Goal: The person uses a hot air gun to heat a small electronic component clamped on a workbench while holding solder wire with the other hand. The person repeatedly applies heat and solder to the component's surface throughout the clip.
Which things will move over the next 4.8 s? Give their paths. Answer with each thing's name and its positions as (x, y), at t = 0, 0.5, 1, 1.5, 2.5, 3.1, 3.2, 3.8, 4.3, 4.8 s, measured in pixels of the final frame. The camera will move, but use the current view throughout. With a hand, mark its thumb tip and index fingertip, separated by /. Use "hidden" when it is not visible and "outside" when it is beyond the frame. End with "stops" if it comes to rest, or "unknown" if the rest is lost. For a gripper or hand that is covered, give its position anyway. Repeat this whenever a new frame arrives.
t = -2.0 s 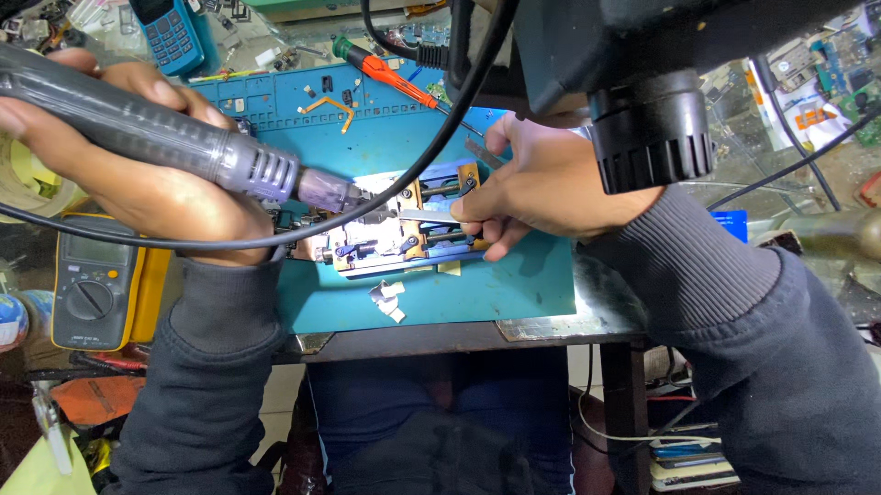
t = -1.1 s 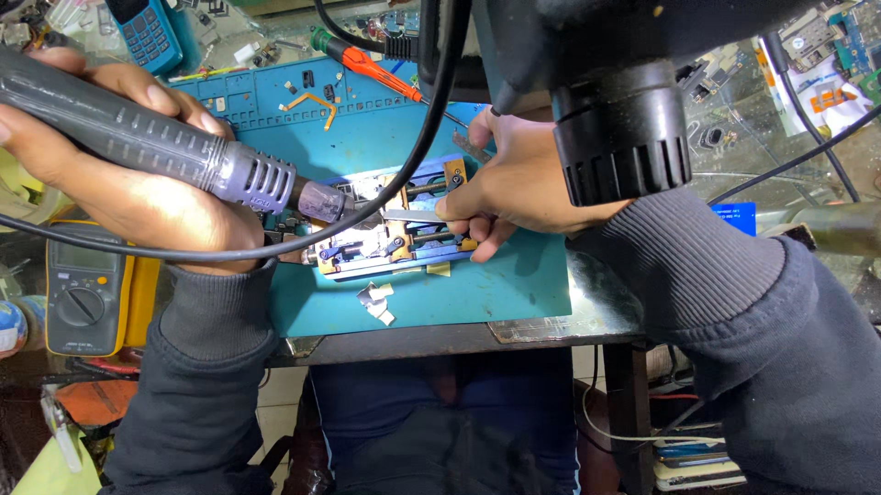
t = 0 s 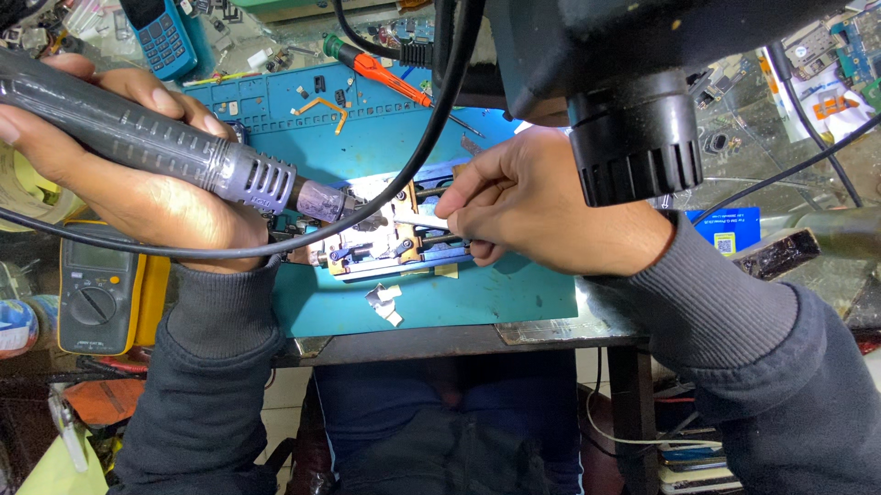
black hot air gun: (138, 139) (145, 141) (152, 135) (158, 133) (134, 124) (98, 134) (102, 131) (109, 123) (101, 120) (87, 124)
left hand: (22, 138)/(93, 68) (33, 143)/(97, 61) (33, 142)/(114, 66) (37, 127)/(122, 50) (14, 122)/(92, 44) (23, 136)/(67, 51) (34, 132)/(73, 56) (18, 128)/(77, 51) (7, 123)/(55, 44) outside/(40, 48)
right hand: (452, 216)/(443, 226) (454, 217)/(447, 211) (457, 214)/(491, 163) (458, 216)/(489, 162) (459, 221)/(483, 167) (447, 215)/(466, 181) (452, 221)/(480, 167) (440, 214)/(461, 196) (436, 217)/(451, 210) (437, 218)/(456, 221)

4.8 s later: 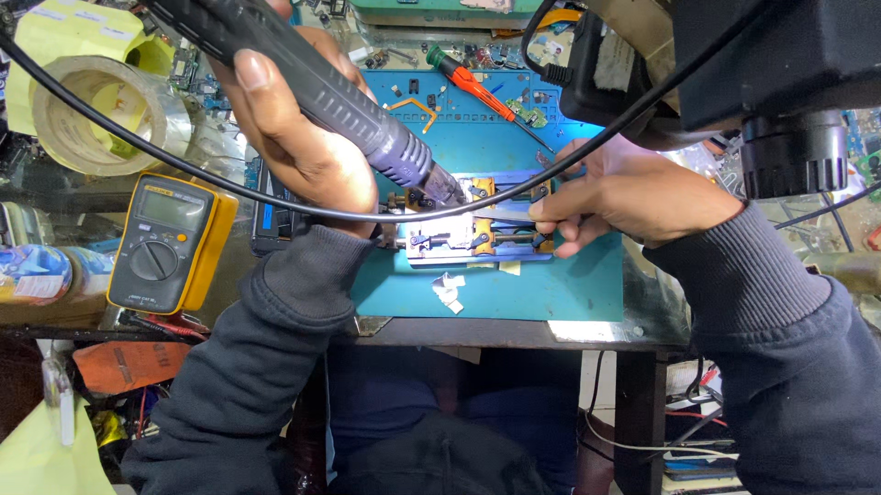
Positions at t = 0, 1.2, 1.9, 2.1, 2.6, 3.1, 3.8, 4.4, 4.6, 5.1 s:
black hot air gun: (306, 81) (316, 84) (317, 89) (312, 86) (301, 88) (302, 86) (311, 90) (334, 94) stops
left hand: (254, 66)/(281, 11) (259, 73)/(303, 20) (263, 81)/(297, 21) (255, 78)/(293, 20) (238, 79)/(291, 20) (242, 77)/(292, 17) (253, 78)/(301, 25) (293, 93)/(309, 19) (300, 96)/(311, 18) (309, 104)/(301, 21)
right hand: (528, 216)/(542, 220) (529, 223)/(541, 188) (526, 217)/(544, 187) (524, 223)/(527, 208) (529, 224)/(520, 227) (529, 218)/(536, 209) (525, 220)/(547, 198) (534, 223)/(571, 179) stops

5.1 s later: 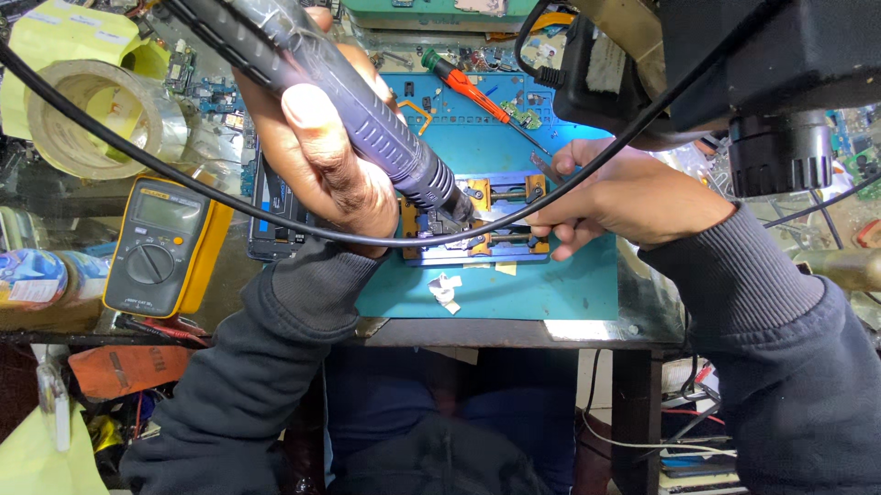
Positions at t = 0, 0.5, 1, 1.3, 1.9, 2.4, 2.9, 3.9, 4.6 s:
black hot air gun: (337, 96) (338, 95) (329, 95) (322, 93) (310, 84) (308, 87) (307, 86) (306, 95) (313, 93)
left hand: (309, 107)/(300, 25) (305, 105)/(311, 21) (287, 101)/(306, 27) (271, 96)/(295, 18) (260, 78)/(277, 9) (254, 84)/(275, 9) (253, 82)/(278, 11) (256, 94)/(277, 16) (263, 91)/(281, 20)
right hand: (531, 221)/(561, 177) (533, 220)/(562, 179) (530, 219)/(563, 176) (526, 215)/(545, 181) (524, 214)/(551, 201) (528, 220)/(521, 219) (527, 228)/(520, 224) (528, 217)/(521, 222) (529, 217)/(543, 204)

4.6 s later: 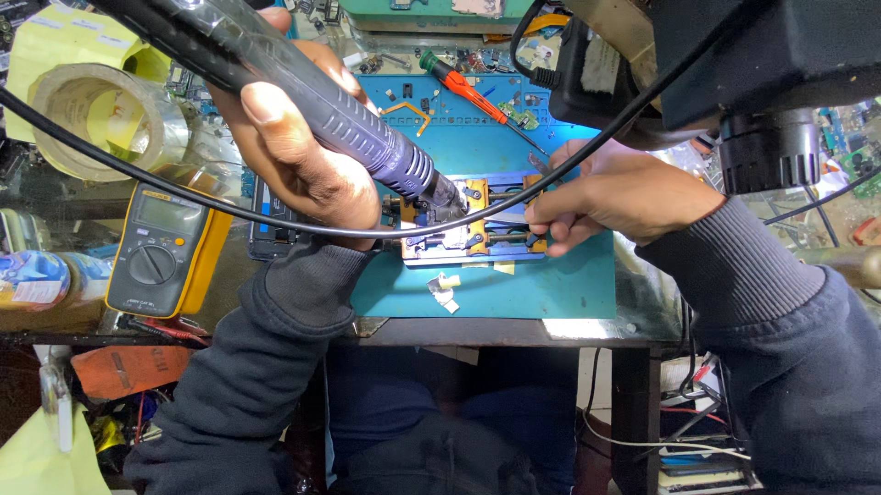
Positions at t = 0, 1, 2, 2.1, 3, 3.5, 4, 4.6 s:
black hot air gun: (310, 96) (308, 94) (305, 96) (302, 97) (113, 71) (149, 55) (217, 61) (220, 74)
thin flat metal blade: (509, 216) (508, 215) (508, 214) (507, 214) (577, 197) (569, 232) stops
left hand: (260, 96)/(278, 26) (259, 99)/(278, 26) (250, 93)/(284, 28) (247, 95)/(280, 25) (65, 96)/(64, 40) (10, 66)/outside (122, 24)/(184, 9) (149, 46)/(211, 33)
right hand: (525, 217)/(539, 204) (521, 217)/(532, 221) (524, 217)/(538, 188) (523, 217)/(534, 192) (596, 232)/(592, 216) (592, 267)/(590, 250) (709, 124)/(743, 107) (833, 117)/(818, 100)

